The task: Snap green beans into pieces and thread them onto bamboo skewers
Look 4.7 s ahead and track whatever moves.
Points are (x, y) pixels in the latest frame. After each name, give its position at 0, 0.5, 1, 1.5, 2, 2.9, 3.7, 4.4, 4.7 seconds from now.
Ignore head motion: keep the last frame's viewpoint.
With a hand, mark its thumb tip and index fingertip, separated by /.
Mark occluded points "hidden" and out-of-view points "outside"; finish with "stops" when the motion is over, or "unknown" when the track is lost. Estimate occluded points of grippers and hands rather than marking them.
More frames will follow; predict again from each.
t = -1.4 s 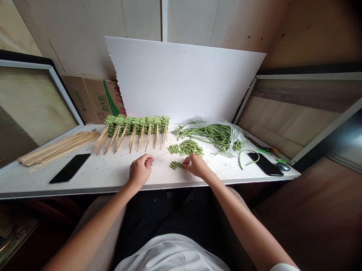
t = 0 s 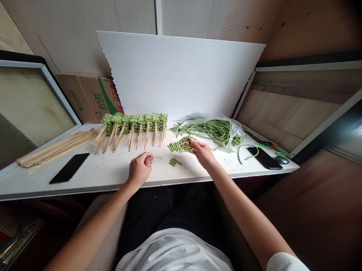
green bean piece: (178, 162) (178, 162) (178, 162) (178, 162) (178, 162) (178, 161) (186, 145) (189, 142) (189, 142)
right hand: (191, 140)/(187, 142) (190, 140)/(187, 143) (189, 140)/(188, 141) (190, 140)/(189, 143) (188, 142)/(187, 144) (179, 161)/(178, 162) (190, 141)/(188, 141) stops

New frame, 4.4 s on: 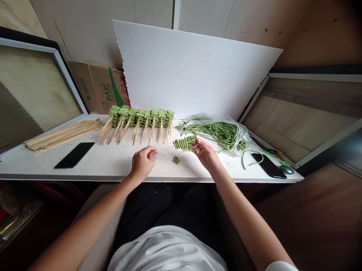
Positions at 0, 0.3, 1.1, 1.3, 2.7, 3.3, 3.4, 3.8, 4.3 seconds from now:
green bean piece: (178, 160) (178, 160) (178, 160) (178, 160) (190, 146) (194, 142) stops
right hand: (198, 140)/(195, 140) (198, 141)/(196, 141) (194, 143)/(195, 143) (193, 143)/(194, 143) (188, 146)/(187, 145) (197, 139)/(194, 141) (196, 140)/(194, 141) (195, 140)/(193, 140) (194, 142)/(193, 141)

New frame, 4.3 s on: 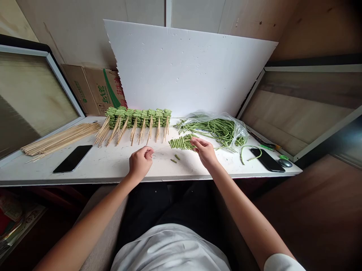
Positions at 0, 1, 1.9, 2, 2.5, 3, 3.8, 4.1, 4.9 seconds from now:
green bean piece: (177, 157) (177, 157) (177, 157) (177, 157) (177, 157) (177, 157) (177, 157) (177, 157) (191, 139)
right hand: (191, 140)/(191, 139) (192, 139)/(191, 140) (192, 140)/(191, 140) (192, 140)/(191, 140) (191, 140)/(190, 140) (191, 141)/(190, 142) (184, 145)/(181, 148) (178, 157)/(177, 159) (194, 138)/(192, 138)

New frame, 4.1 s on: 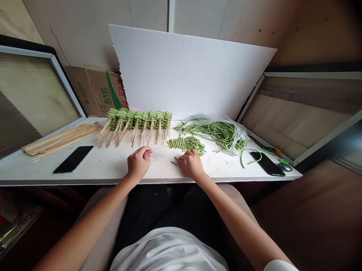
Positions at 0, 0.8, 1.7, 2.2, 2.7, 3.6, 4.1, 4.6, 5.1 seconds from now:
green bean piece: (177, 159) (192, 142) (190, 144) (191, 144) (189, 147) hidden hidden hidden hidden
green bean piece: (174, 163) (174, 163) (174, 163) (174, 163) (174, 163) (176, 160) (192, 143) stops
right hand: (178, 159)/(178, 161) (194, 140)/(192, 141) (192, 141)/(190, 141) (192, 141)/(191, 142) (190, 143)/(188, 145) (176, 159)/(177, 162) (194, 140)/(191, 141) stops

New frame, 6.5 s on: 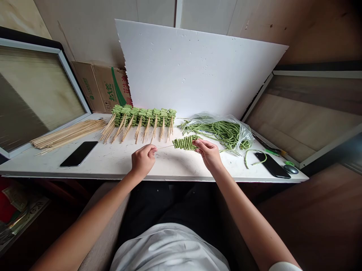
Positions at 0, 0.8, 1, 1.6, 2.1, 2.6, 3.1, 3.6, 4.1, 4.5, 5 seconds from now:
right hand: (196, 141)/(196, 141) (195, 142)/(196, 141) (195, 141)/(195, 142) (193, 142)/(194, 142) (194, 141)/(194, 139) (197, 140)/(196, 141) (193, 141)/(193, 141) (192, 143)/(192, 143) (192, 143)/(192, 142) (190, 144)/(190, 144) (187, 145)/(189, 147)

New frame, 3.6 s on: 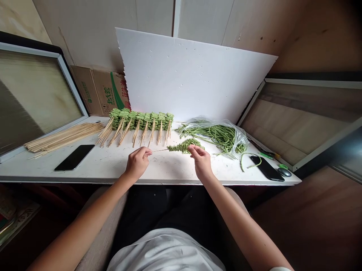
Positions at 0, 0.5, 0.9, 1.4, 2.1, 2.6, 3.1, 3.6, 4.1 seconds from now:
bamboo skewer with green bean pieces: (171, 148) (171, 149) (170, 148) (170, 147) (171, 148) (171, 148) (175, 147) (178, 149) hidden
left hand: (145, 152)/(151, 155) (142, 157)/(152, 155) (142, 155)/(151, 154) (143, 153)/(151, 153) (144, 153)/(152, 153) (146, 153)/(152, 154) (153, 152)/(156, 155) (161, 164)/(162, 167) (155, 151)/(154, 151)
right hand: (188, 146)/(189, 147) (189, 147)/(189, 146) (187, 148)/(187, 148) (184, 149)/(186, 150) (184, 149)/(186, 152) (182, 152)/(188, 157) (184, 149)/(188, 153) (188, 147)/(192, 151) (188, 144)/(187, 143)

